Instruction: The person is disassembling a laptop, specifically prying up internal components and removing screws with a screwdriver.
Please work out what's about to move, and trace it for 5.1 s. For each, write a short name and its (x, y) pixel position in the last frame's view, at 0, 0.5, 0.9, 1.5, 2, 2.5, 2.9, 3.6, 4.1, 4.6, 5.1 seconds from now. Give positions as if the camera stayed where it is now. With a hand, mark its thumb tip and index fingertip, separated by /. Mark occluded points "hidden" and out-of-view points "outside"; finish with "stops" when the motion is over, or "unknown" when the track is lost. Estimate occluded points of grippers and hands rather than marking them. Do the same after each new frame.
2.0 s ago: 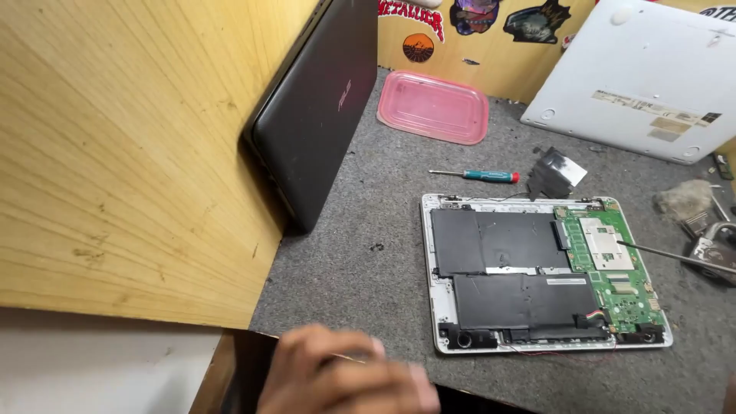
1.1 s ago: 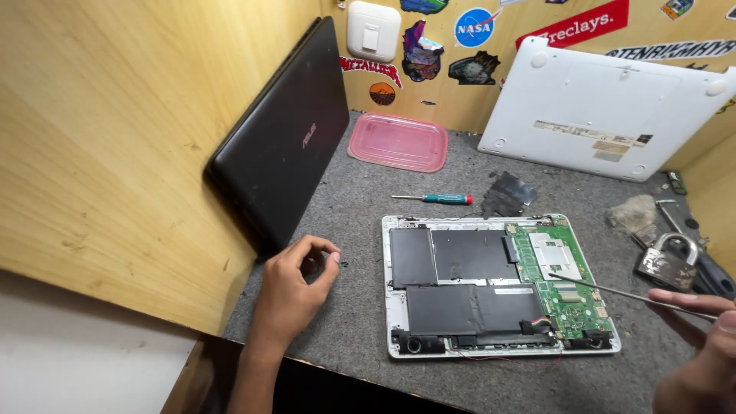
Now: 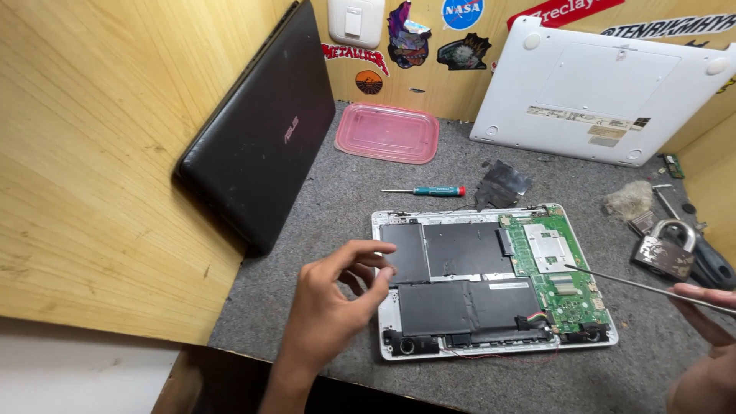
long red-handled screwdriver: (713, 306) (695, 333) (651, 350) (637, 351) (632, 354) (637, 350) (626, 342) (606, 331) (650, 334) stops
tiny dark screw: (394, 268) (473, 290) (471, 295) (469, 297) (469, 299) (472, 303) (471, 303) (471, 301) (474, 295) (469, 297) (470, 291)
left hand: (387, 269)/(388, 241) (470, 296)/(475, 271) (463, 299)/(472, 277) (464, 303)/(471, 264) (461, 306)/(472, 270) (461, 304)/(471, 289) (459, 306)/(471, 292) (471, 304)/(465, 292) (468, 301)/(466, 293) (471, 297)/(477, 293) (461, 285)/(466, 291)
right hand: outside/(712, 289) (714, 334)/(727, 321) (682, 348)/(689, 335) (671, 353)/(671, 337) (651, 363)/(656, 345) (666, 349)/(673, 340) (649, 332)/(660, 324) (594, 338)/(605, 318) (698, 329)/(709, 319) (672, 330)/(688, 322) (679, 326)/(699, 323)

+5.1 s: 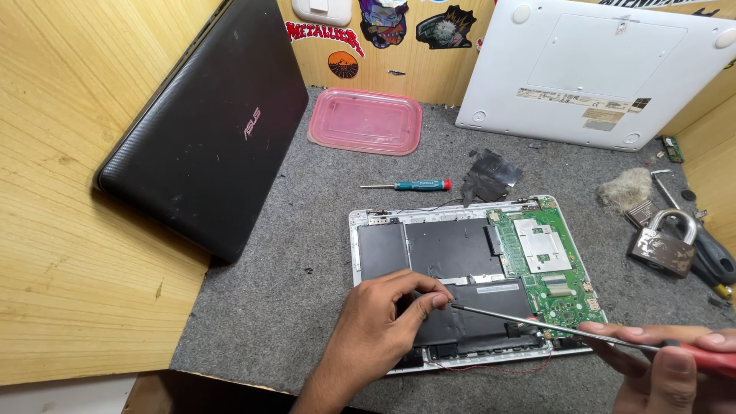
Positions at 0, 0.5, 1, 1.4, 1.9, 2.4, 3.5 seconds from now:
long red-handled screwdriver: (644, 347) (644, 348) (629, 344) (645, 351) (640, 345) (635, 345) (648, 361)
left hand: (442, 298)/(448, 303) (441, 291)/(443, 311) (444, 295)/(445, 309) (439, 290)/(439, 312) (443, 295)/(442, 320) (441, 299)/(437, 318) (430, 284)/(444, 290)
right hand: (684, 343)/(705, 337) (682, 346)/(699, 341) (670, 339)/(692, 337) (678, 341)/(709, 334) (678, 338)/(701, 333) (671, 337)/(695, 334) (712, 331)/(637, 330)

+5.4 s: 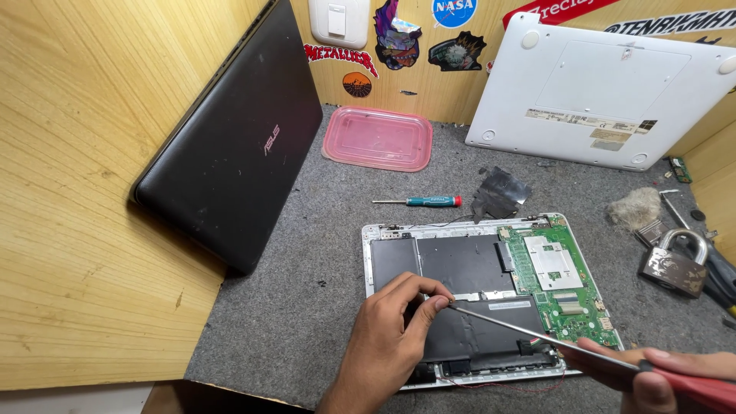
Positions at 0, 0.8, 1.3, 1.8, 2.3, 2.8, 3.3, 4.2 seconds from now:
long red-handled screwdriver: (623, 365) (628, 363) (612, 363) (603, 363) (594, 369) (594, 384) (608, 389) (619, 389)
tiny dark screw: (450, 304) (451, 301) (448, 299) (438, 292) (433, 288) (426, 283) (433, 286) (438, 292)
left hand: (442, 296)/(449, 300) (447, 301)/(447, 304) (441, 299)/(444, 302) (431, 288)/(436, 294) (426, 284)/(433, 291) (419, 282)/(431, 282) (424, 287)/(437, 291) (430, 291)/(440, 295)
right hand: (661, 320)/(655, 324) (671, 310)/(648, 326) (635, 349)/(570, 335) (603, 349)/(622, 355) (617, 361)/(553, 337) (623, 379)/(566, 345) (630, 377)/(570, 347) (639, 384)/(579, 360)

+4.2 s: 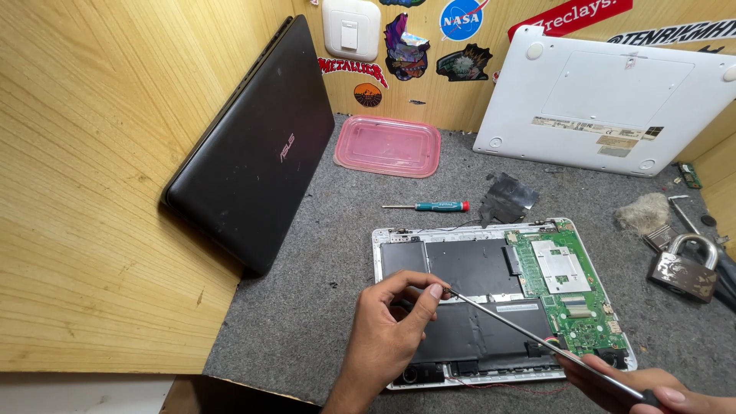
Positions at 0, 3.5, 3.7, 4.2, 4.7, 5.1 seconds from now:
long red-handled screwdriver: (630, 391) (735, 361) outside outside outside (735, 367)
tiny dark screw: (446, 289) (462, 314) (462, 314) (469, 317) stops
left hand: (439, 287)/(448, 292) (411, 360)/(467, 387) (423, 311)/(438, 298) (451, 320)/(460, 315) (456, 310)/(455, 307) (457, 319)/(458, 315)
right hand: (650, 385)/(590, 362) outside/(714, 350) outside outside outside outside

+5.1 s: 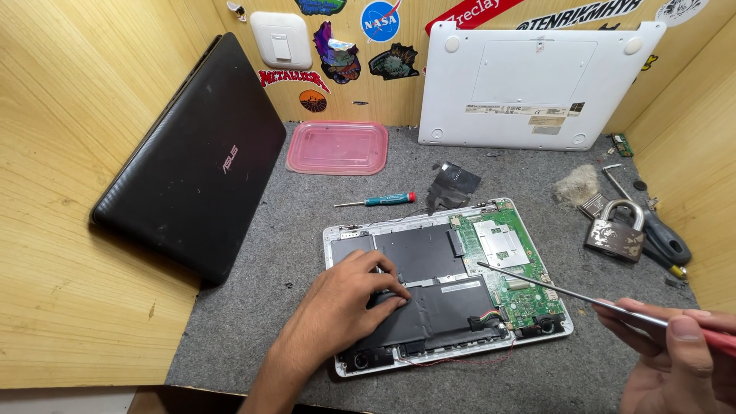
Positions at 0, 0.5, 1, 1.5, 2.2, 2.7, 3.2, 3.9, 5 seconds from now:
long red-handled screwdriver: (646, 319) (649, 318) (637, 316) (638, 309) (661, 311) (643, 313) (618, 312) (607, 304) (610, 309)
tiny dark screw: (408, 299) hidden hidden hidden (451, 278) (468, 258) (465, 265) stops
left hand: (403, 305)/(405, 301) (432, 279)/(430, 271) (420, 312)/(407, 311) (432, 284)/(427, 273) (441, 282)/(442, 278) (460, 266)/(467, 255) (455, 267)/(461, 259) (453, 264)/(462, 253) (452, 261)/(461, 254)
right hand: (686, 317)/(683, 314) (679, 317)/(691, 319) (671, 311)/(642, 311) (667, 305)/(665, 301) (689, 310)/(692, 300) (667, 306)/(675, 305) (638, 302)/(643, 308) (630, 299)/(641, 293) (634, 301)/(643, 305)

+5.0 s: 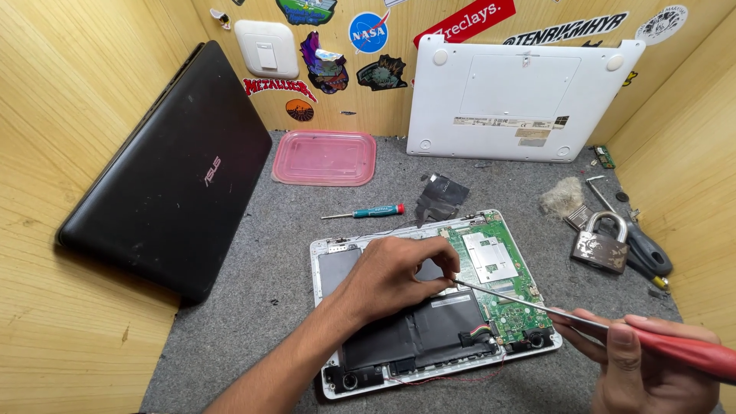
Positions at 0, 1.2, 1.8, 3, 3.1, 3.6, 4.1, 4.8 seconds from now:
long red-handled screwdriver: (600, 327) (610, 336) (626, 338) (628, 318) (629, 317) (615, 321) (620, 327) (629, 329)
left hand: (443, 279)/(452, 272) (452, 291)/(464, 276) (464, 287)/(473, 264) (480, 356)/(484, 328) stops
right hand: (625, 320)/(633, 323) (638, 325)/(639, 327) (657, 332)/(648, 334) (629, 270)/(640, 298) (629, 275)/(639, 294) (623, 273)/(633, 296) (636, 281)/(636, 304) (649, 289)/(649, 305)

